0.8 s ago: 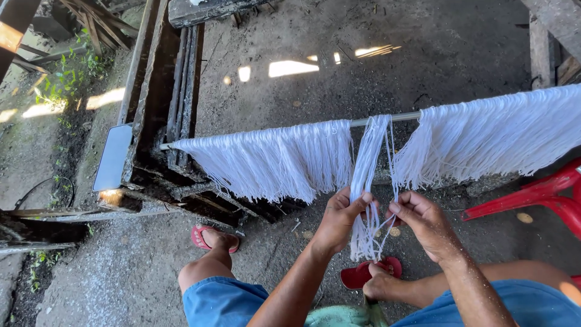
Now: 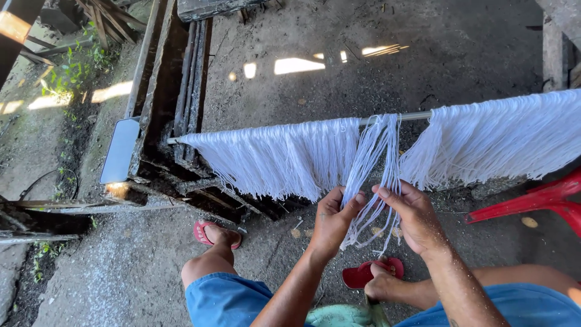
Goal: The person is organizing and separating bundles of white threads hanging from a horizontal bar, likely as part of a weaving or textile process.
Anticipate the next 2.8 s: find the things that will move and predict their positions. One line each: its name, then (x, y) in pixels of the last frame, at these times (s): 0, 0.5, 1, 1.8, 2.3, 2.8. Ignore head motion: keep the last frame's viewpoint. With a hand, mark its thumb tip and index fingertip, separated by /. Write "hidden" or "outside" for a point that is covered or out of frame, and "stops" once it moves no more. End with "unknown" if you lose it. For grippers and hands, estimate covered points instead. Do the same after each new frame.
right hand: (377, 189)/(374, 188) (385, 194)/(380, 185) (375, 193)/(372, 193) (399, 190)/(392, 187) (366, 193)/(367, 195) (375, 198)/(371, 193)

